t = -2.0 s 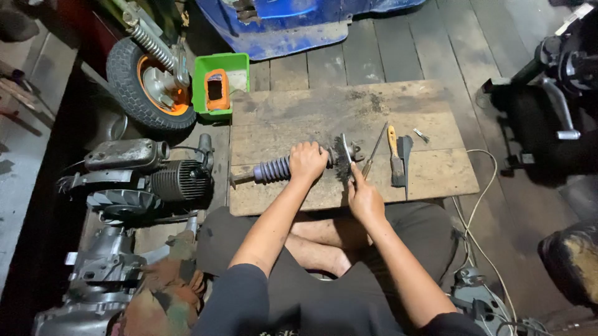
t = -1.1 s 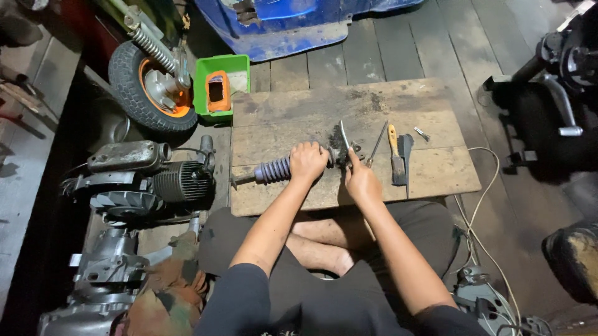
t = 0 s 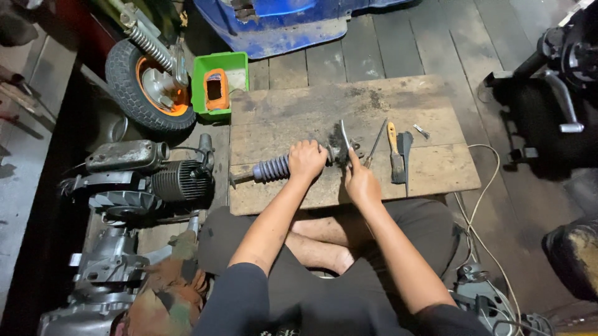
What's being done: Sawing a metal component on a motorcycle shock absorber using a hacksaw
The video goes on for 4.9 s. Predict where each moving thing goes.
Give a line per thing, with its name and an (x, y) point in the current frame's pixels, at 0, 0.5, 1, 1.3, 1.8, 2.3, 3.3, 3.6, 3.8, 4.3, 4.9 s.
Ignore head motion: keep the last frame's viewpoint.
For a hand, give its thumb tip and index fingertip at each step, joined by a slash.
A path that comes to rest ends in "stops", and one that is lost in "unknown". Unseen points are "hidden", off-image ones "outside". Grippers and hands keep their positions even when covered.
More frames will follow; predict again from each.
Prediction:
wire brush: (347, 146) (347, 156) (349, 165) (345, 146) (345, 144) (347, 154) (348, 166) (347, 148) (347, 151) (345, 146) (345, 145)
right hand: (348, 170)/(350, 150) (351, 185)/(352, 164) (354, 192)/(354, 168) (346, 170)/(348, 150) (346, 169)/(349, 149) (348, 181)/(351, 160) (352, 191)/(353, 169) (349, 174)/(351, 153) (347, 177)/(350, 155) (344, 171)/(348, 150) (345, 170)/(348, 149)

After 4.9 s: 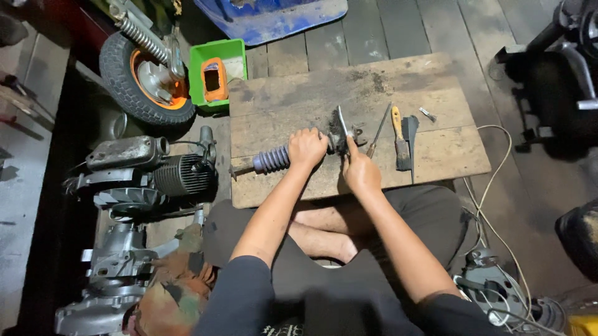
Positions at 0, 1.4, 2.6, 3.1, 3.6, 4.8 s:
wire brush: (346, 133) (350, 148) (349, 144) (347, 135) stops
right hand: (346, 159)/(349, 137) (353, 178)/(354, 152) (350, 172)/(353, 150) (349, 161)/(351, 140) stops

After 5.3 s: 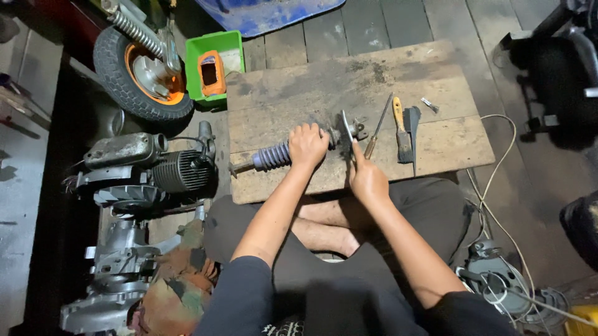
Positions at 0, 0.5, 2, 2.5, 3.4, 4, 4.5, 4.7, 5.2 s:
wire brush: (349, 138) (349, 143) (351, 132) (353, 141) (351, 150) (353, 152) (353, 145) (353, 150) (354, 138)
right hand: (354, 166)/(354, 142) (349, 170)/(352, 148) (353, 158)/(355, 135) (355, 168)/(358, 145) (358, 179)/(358, 154) (359, 182)/(359, 155) (356, 175)/(357, 150) (363, 182)/(360, 154) (370, 168)/(361, 140)

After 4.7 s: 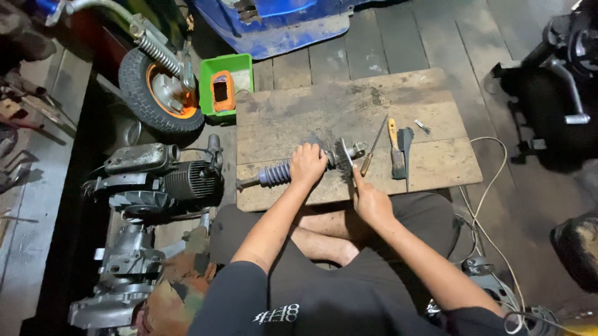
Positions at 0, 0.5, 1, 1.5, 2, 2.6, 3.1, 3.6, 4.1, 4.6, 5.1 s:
shock absorber with purple coil spring: (300, 168) (301, 167) (297, 166) (298, 164) (298, 164) (298, 164) (298, 161) (298, 162) (297, 163) (298, 158) (299, 155)
wire brush: (349, 164) (350, 153) (345, 153) (348, 153) (346, 153) (347, 150) (341, 144) (330, 151) (329, 147) (334, 160) (328, 149)
left hand: (321, 152)/(315, 154) (322, 149)/(316, 152) (323, 179)/(315, 151) (320, 182)/(317, 149) (327, 169)/(316, 149) (314, 171)/(310, 147) (299, 175)/(287, 153) (308, 154)/(300, 149) (309, 156)/(301, 151) (306, 142)/(297, 145) (304, 137)/(298, 144)
right hand: (357, 194)/(355, 168) (363, 181)/(356, 156) (354, 182)/(351, 156) (354, 182)/(351, 156) (351, 178)/(350, 155) (356, 177)/(352, 154) (348, 173)/(346, 148) (335, 177)/(334, 153) (336, 175)/(333, 150) (342, 187)/(339, 163) (336, 176)/(334, 152)

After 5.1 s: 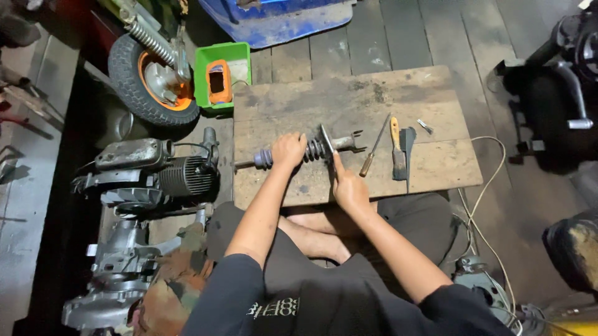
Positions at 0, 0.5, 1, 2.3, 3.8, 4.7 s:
wire brush: (330, 149) (335, 157) (333, 155) (343, 155) (334, 176) (325, 155)
right hand: (338, 178)/(336, 153) (343, 186)/(343, 160) (342, 183)/(339, 158) (350, 184)/(349, 159) (344, 206)/(341, 182) (334, 183)/(331, 158)

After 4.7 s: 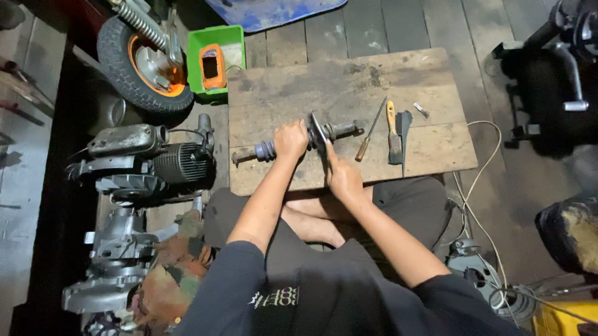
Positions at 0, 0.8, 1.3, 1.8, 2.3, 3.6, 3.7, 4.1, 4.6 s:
wire brush: (322, 137) (316, 130) (336, 163) (323, 125) (336, 164) (334, 130) (325, 121) (328, 146) (328, 119)
right hand: (331, 166)/(328, 140) (324, 157)/(320, 134) (346, 191)/(344, 169) (329, 153)/(328, 128) (346, 193)/(343, 167) (337, 160)/(338, 135) (330, 150)/(330, 126) (335, 172)/(333, 147) (333, 149)/(333, 124)

